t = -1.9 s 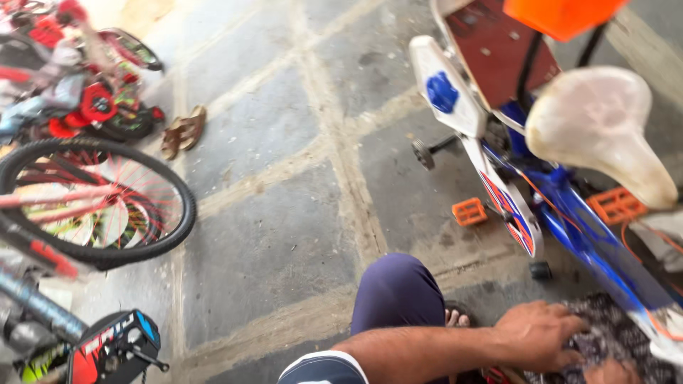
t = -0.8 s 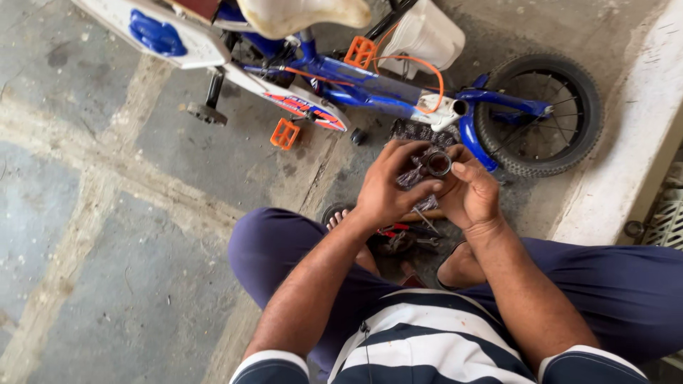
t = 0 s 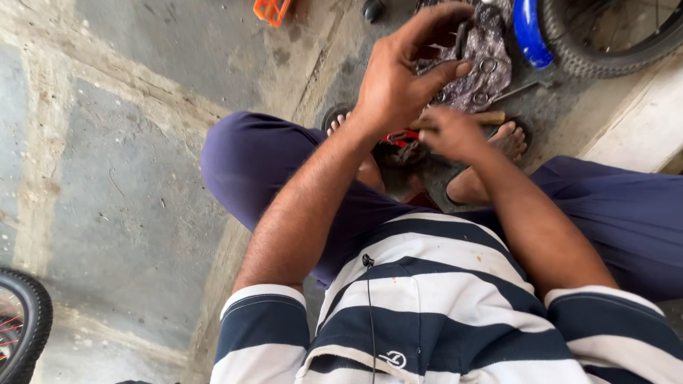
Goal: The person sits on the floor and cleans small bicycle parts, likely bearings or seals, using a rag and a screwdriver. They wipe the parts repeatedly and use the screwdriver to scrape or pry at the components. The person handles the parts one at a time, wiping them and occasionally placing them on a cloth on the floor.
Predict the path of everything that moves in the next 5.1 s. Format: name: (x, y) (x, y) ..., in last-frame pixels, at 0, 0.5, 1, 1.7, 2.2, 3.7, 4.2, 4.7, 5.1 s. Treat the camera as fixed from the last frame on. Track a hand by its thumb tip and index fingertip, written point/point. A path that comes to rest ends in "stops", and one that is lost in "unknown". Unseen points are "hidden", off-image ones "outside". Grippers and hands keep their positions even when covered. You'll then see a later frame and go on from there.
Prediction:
dirty brown rag: (407, 153) (402, 149) (517, 107) (518, 82) (516, 103) (492, 43) (535, 66) (518, 73) (493, 84)
dark metal bearing ring: (462, 41) (463, 48) (469, 73) (483, 103) (484, 82) (487, 88) (476, 76) (484, 69) (474, 61)
left hand: (467, 70)/(467, 10) (462, 83)/(474, 23) (464, 100)/(480, 52) (469, 126)/(503, 83) (471, 112)/(489, 78) (476, 116)/(495, 68) (468, 96)/(486, 65) (475, 91)/(502, 43) (472, 64)/(482, 44)
right hand: (417, 136)/(417, 118) (412, 161)/(412, 151) (515, 115)/(528, 92) (504, 111)/(510, 94) (514, 110)/(521, 90) (487, 84)/(499, 79) (517, 108)/(534, 99) (499, 71)/(509, 52) (480, 84)/(488, 75)

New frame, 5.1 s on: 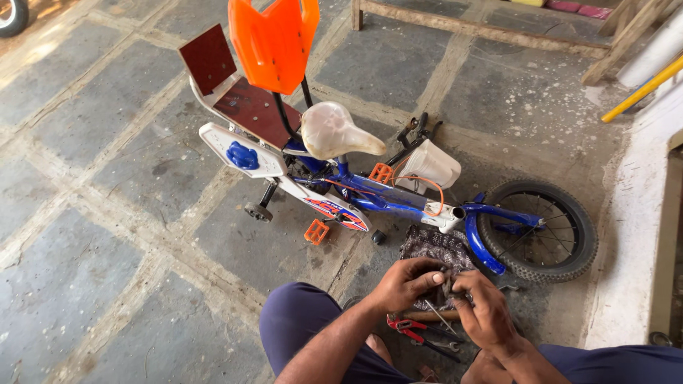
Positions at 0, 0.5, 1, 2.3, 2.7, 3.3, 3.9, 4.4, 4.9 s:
dirty brown rag: (451, 286) (460, 274) (463, 263) (441, 277) (452, 280) (462, 282) (451, 278) (450, 297) (463, 294)
dark metal bearing ring: (445, 277) (443, 275) hidden (435, 280) (438, 277) (442, 277) (442, 276) (440, 277) (426, 265)
left hand: (443, 278)/(448, 268) (448, 293)/(448, 254) (431, 271)/(438, 260) (438, 287)/(432, 272) (437, 281)/(438, 277) (436, 277)/(436, 273) (438, 287)/(439, 276) (435, 287)/(435, 277) (424, 266)/(429, 265)
right hand: (457, 294)/(460, 288) (464, 280)/(463, 266) (480, 266)/(482, 252) (450, 285)/(445, 269) (453, 283)/(454, 268) (461, 281)/(459, 273) (451, 276)/(445, 267) (450, 285)/(448, 280) (474, 286)/(475, 275)

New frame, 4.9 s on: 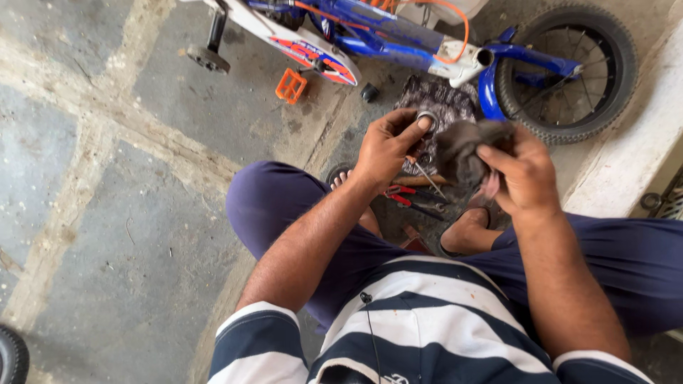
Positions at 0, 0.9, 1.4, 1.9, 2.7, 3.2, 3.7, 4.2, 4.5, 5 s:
dirty brown rag: (467, 155) (452, 123) (447, 122) (461, 143) (473, 132) (438, 153) (423, 124) (428, 96) (423, 134) (451, 136)
dark metal bearing ring: (426, 121) (432, 128) (437, 137) (442, 145) (435, 147) hidden hidden hidden hidden (417, 110)
left hand: (424, 122)/(429, 120) (431, 127)/(432, 127) (448, 168)/(450, 159) (442, 150)/(444, 143) (435, 150)/(437, 147) (430, 157)/(435, 145) (422, 134)/(423, 126) (421, 133)/(424, 120) (416, 137)/(418, 129) (416, 113)/(423, 109)
right hand: (482, 146)/(486, 132) (444, 142)/(447, 128) (453, 131)/(455, 125) (461, 155)/(464, 142) (474, 139)/(483, 130) (449, 143)/(440, 135) (434, 129)/(430, 112) (435, 123)/(433, 108) (433, 130)/(429, 116) (458, 136)/(462, 120)

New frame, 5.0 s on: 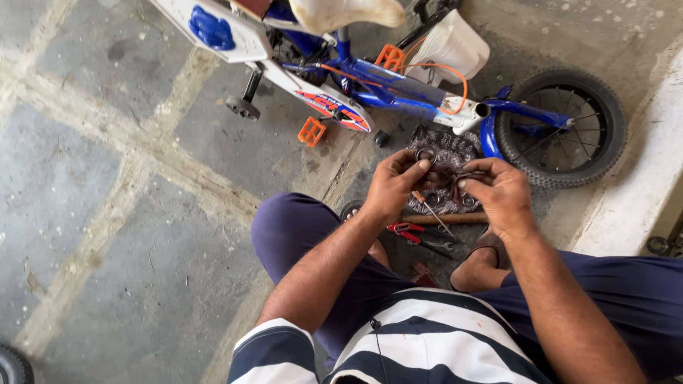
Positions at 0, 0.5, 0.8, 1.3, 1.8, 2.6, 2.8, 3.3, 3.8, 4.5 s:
dirty brown rag: (457, 181) (442, 180) (442, 182) (434, 158) (464, 170) (442, 197) (474, 183) (430, 227) (475, 185) (469, 207)
dark metal bearing ring: (425, 158) (428, 162) (432, 167) (431, 173) (434, 170) (435, 189) (436, 184) (440, 171) (447, 171) (461, 183)
left hand: (424, 160)/(430, 157) (428, 165)/(429, 158) (431, 174)/(428, 163) (429, 185)/(428, 177) (433, 175)/(439, 170) (435, 199)/(434, 193) (432, 204)/(432, 198) (436, 181)/(440, 176) (432, 180)/(437, 173) (449, 205)/(444, 164)
right hand: (464, 182)/(467, 168) (450, 174)/(453, 165) (443, 174)/(448, 167) (440, 176)/(441, 171) (483, 168)/(484, 160) (444, 190)/(444, 186) (440, 201)/(441, 197) (444, 205)/(445, 197) (492, 187)/(498, 180) (481, 194)/(488, 183)

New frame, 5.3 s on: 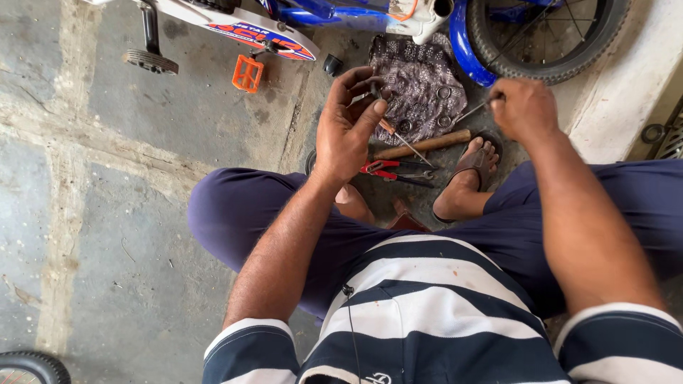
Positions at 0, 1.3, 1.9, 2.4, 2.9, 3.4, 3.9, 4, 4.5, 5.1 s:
dirty brown rag: (499, 98) (488, 117) (488, 117) (488, 117) (493, 127) (492, 131) (464, 135) (449, 132) (433, 83) (465, 107)
dark metal bearing ring: (380, 92) (441, 124) (445, 115) (445, 115) (445, 115) (445, 115) hidden hidden hidden hidden
black metal bearing cup: hidden (377, 102) (376, 103) (366, 51) (393, 60) (404, 59) (406, 99) (398, 107) (394, 113) (387, 122)
left hand: (382, 106)/(369, 71) (379, 107)/(351, 82) (383, 116)/(362, 95) (402, 110)/(400, 95) (395, 115)/(387, 79) (387, 111)/(380, 82) (400, 104)/(421, 98) (393, 101)/(420, 99) (408, 106)/(420, 107) (409, 113)/(423, 77)
right hand: (489, 99)/(490, 95) (433, 132)/(444, 112) (391, 130)/(388, 104) (404, 124)/(425, 81) (491, 121)/(498, 109) (491, 152)/(496, 138) (475, 130)/(470, 111) (466, 136)/(465, 105) (427, 128)/(418, 113) (481, 109)/(486, 83)

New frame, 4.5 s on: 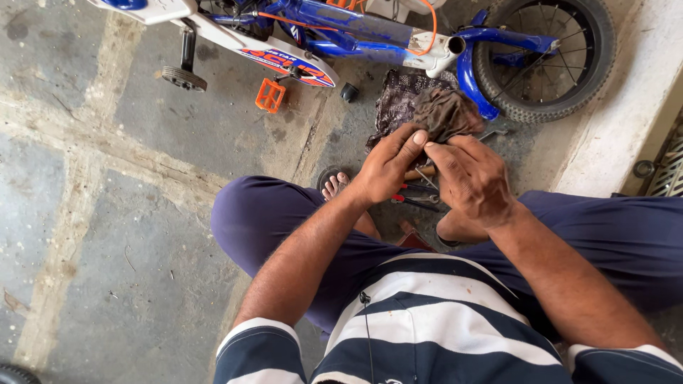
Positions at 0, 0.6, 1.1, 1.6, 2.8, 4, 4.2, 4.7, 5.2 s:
dirty brown rag: (445, 115) (475, 138) (427, 124) (458, 116) (457, 161) (446, 188) (453, 168) (463, 163) (464, 163)
black metal bearing cup: (432, 125) (430, 130) (451, 137) (445, 144) (439, 150) (440, 151) (435, 153) (431, 148) (434, 143)
left hand: (420, 135)/(431, 137) (424, 140)/(437, 109) (435, 160)/(440, 122) (429, 153)/(436, 137) (438, 172)/(436, 141) (437, 174)/(439, 137) (435, 175)/(435, 144) (424, 159)/(438, 135) (425, 159)/(436, 127)
right hand: (438, 155)/(432, 140) (489, 140)/(495, 117) (451, 149)/(455, 140) (446, 141)/(452, 138) (441, 151)/(445, 149) (445, 156)/(443, 150) (442, 153)/(443, 147) (487, 135)/(497, 125) (485, 146)/(488, 140)

